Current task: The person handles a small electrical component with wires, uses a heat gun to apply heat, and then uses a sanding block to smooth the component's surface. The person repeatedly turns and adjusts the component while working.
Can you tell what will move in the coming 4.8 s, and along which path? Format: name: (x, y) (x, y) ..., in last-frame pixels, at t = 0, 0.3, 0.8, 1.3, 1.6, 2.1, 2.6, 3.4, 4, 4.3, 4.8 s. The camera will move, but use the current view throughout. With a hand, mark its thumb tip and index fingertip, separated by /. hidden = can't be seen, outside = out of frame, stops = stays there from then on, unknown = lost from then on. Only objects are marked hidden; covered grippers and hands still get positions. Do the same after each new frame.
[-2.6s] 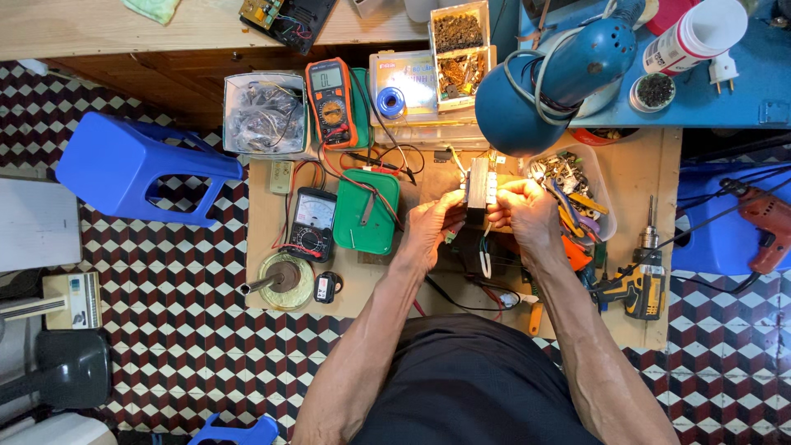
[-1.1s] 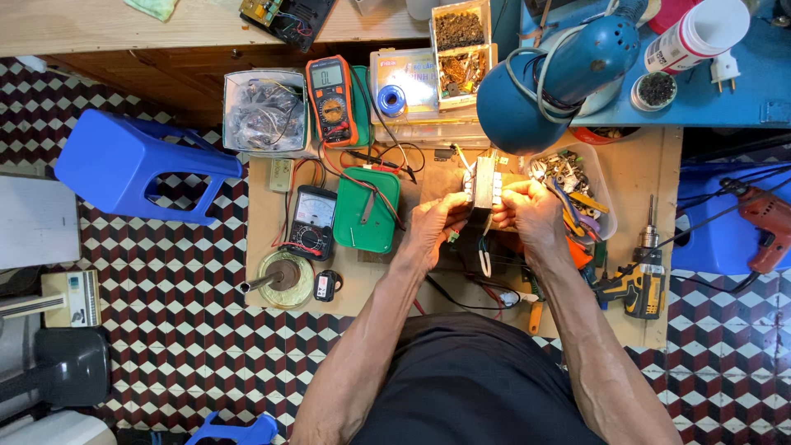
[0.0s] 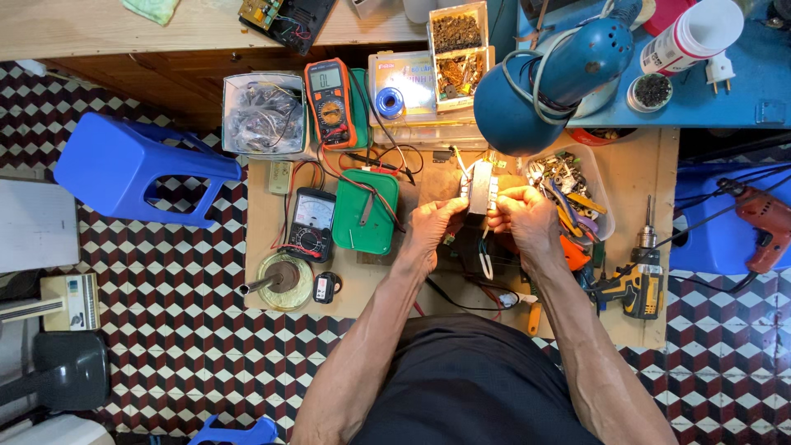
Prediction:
small transformer with wires: (480, 190) (479, 192) (478, 197) (479, 201) (478, 202) (477, 202) (467, 196) (451, 187) (488, 180) (478, 177) (467, 188)
left hand: (464, 202)/(462, 207) (462, 203)/(460, 208) (460, 205)/(456, 212) (464, 205)/(456, 218) (464, 206)/(457, 207) (460, 218)/(450, 204) (426, 203)/(430, 204) (462, 208)/(460, 190) (495, 199)/(483, 169) (480, 199)/(470, 160) (346, 193)/(360, 198)
right hand: (501, 199)/(498, 200) (499, 203)/(497, 203) (495, 207)/(495, 207) (493, 200)/(495, 210) (490, 200)/(495, 209) (488, 219)/(495, 212) (447, 205)/(497, 179) (496, 198)/(472, 183) (521, 184)/(491, 176) (519, 207)/(504, 206) (544, 239)/(547, 227)

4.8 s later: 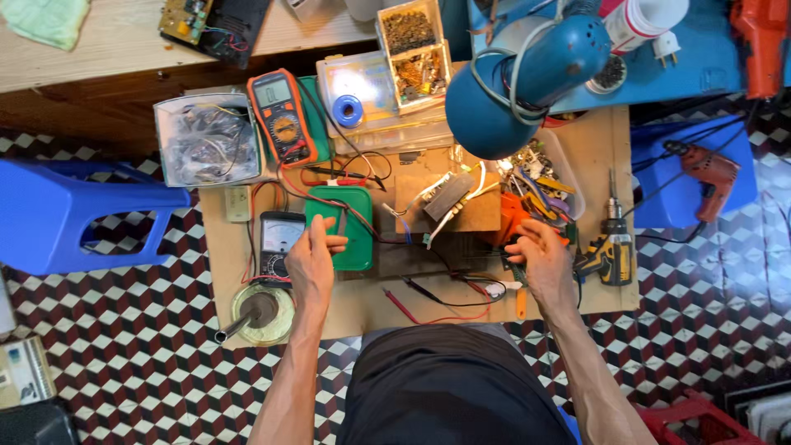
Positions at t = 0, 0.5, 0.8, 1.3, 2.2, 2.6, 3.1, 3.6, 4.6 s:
flat metal strip: (341, 224) (341, 224) (346, 229) (343, 230) (328, 237) stops
bright orange soldering gun: (514, 219) (514, 219) (514, 219) (514, 219) (514, 219) (514, 219) (514, 219) (507, 215) (541, 239)
left hand: (318, 221)/(332, 222) (343, 248)/(320, 235) (351, 248)/(336, 239) (342, 248)/(344, 250) (330, 255)/(331, 253) (324, 258)/(312, 250) (325, 250)/(348, 252) (327, 281)/(343, 274) (489, 282)/(485, 272)
right hand: (525, 236)/(524, 222) (507, 310)/(511, 301) (497, 315)/(501, 304) (490, 302)/(496, 289) (486, 280)/(490, 264) (500, 289)/(500, 275) (530, 269)/(522, 274) (519, 234)/(543, 217) (571, 277)/(553, 262)

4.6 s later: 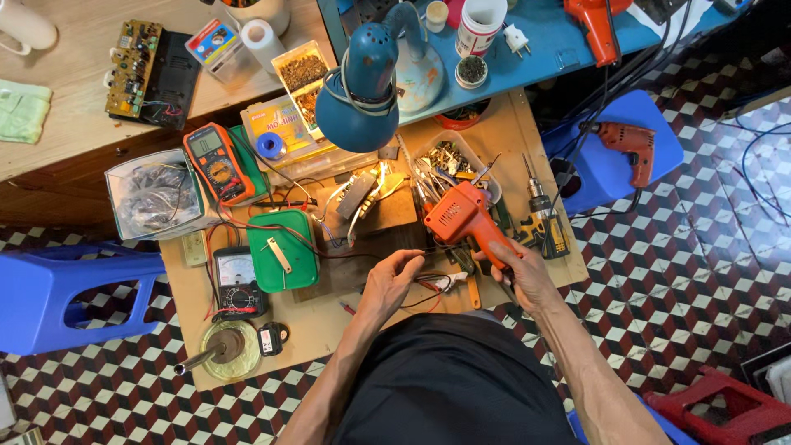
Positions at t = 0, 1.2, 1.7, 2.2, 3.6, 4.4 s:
bright orange soldering gun: (467, 219) (459, 237) (476, 210) (453, 185) stops
red-orange soldering gun with label: (595, 22) (595, 22) (595, 22) (595, 22) (610, 11) (619, 54)
left hand: (419, 261)/(421, 255) (454, 254)/(438, 234) (460, 230)/(433, 209) (476, 217)/(453, 201) (453, 231)/(443, 228) (473, 222)/(466, 215)
right hand: (495, 246)/(485, 239) (496, 263)/(475, 249) (507, 236)/(494, 228) (473, 203)/(469, 212) (615, 64)/(622, 69) (601, 99)/(602, 101)

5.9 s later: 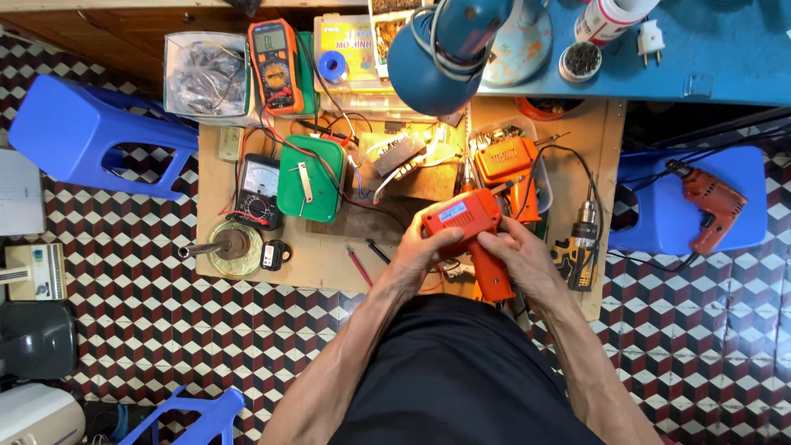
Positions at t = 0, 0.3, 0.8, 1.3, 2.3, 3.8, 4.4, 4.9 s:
red-orange soldering gun with label: (471, 229) (464, 225) (465, 228) (464, 232) (448, 236) (302, 166) (305, 174) (389, 244)
left hand: (456, 231)/(448, 208) (451, 230)/(440, 201) (452, 236)/(438, 200) (445, 219)/(458, 209) (435, 227)/(439, 208) (307, 176)/(318, 159) (308, 197)/(305, 171) (376, 244)/(370, 223)
right hand: (486, 236)/(487, 217) (470, 245)/(475, 222) (470, 251)/(479, 223) (467, 247)/(494, 212) (493, 303)/(491, 267) outside outside (659, 66)/(649, 67)

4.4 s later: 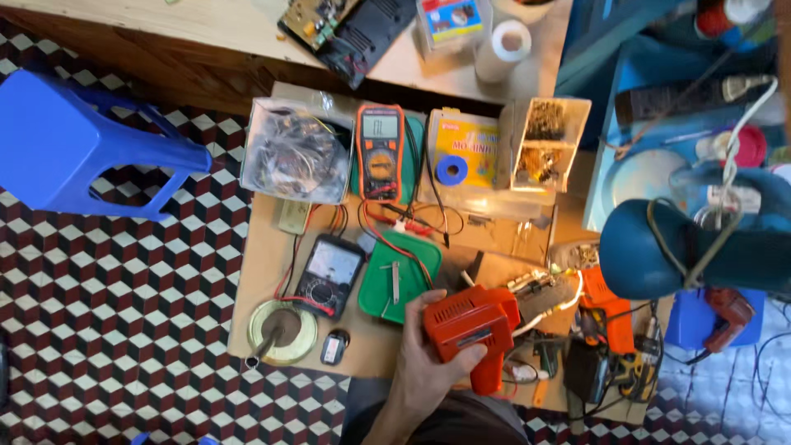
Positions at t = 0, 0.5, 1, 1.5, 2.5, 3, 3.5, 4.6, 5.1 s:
red-orange soldering gun with label: (476, 328) (564, 413) (613, 370) (579, 351) (558, 336) stops
blue and silver pen: hidden outside outside (671, 424) (603, 384) (583, 438) (649, 422) (632, 326) (627, 326)
left hand: (474, 353)/(441, 299) (555, 416)/(520, 369) (595, 352)/(610, 345) (559, 329)/(576, 329) (556, 369)/(553, 357) (523, 396)/(546, 389) (538, 390)/(537, 370) (589, 345)/(580, 330) (583, 345)/(575, 329)
right hand: (601, 25)/(609, 19) outside (714, 434)/(700, 414) (671, 431)/(650, 401) (617, 406)/(588, 392) outside (656, 419)/(633, 382) (606, 321)/(603, 313) (599, 323)/(597, 315)

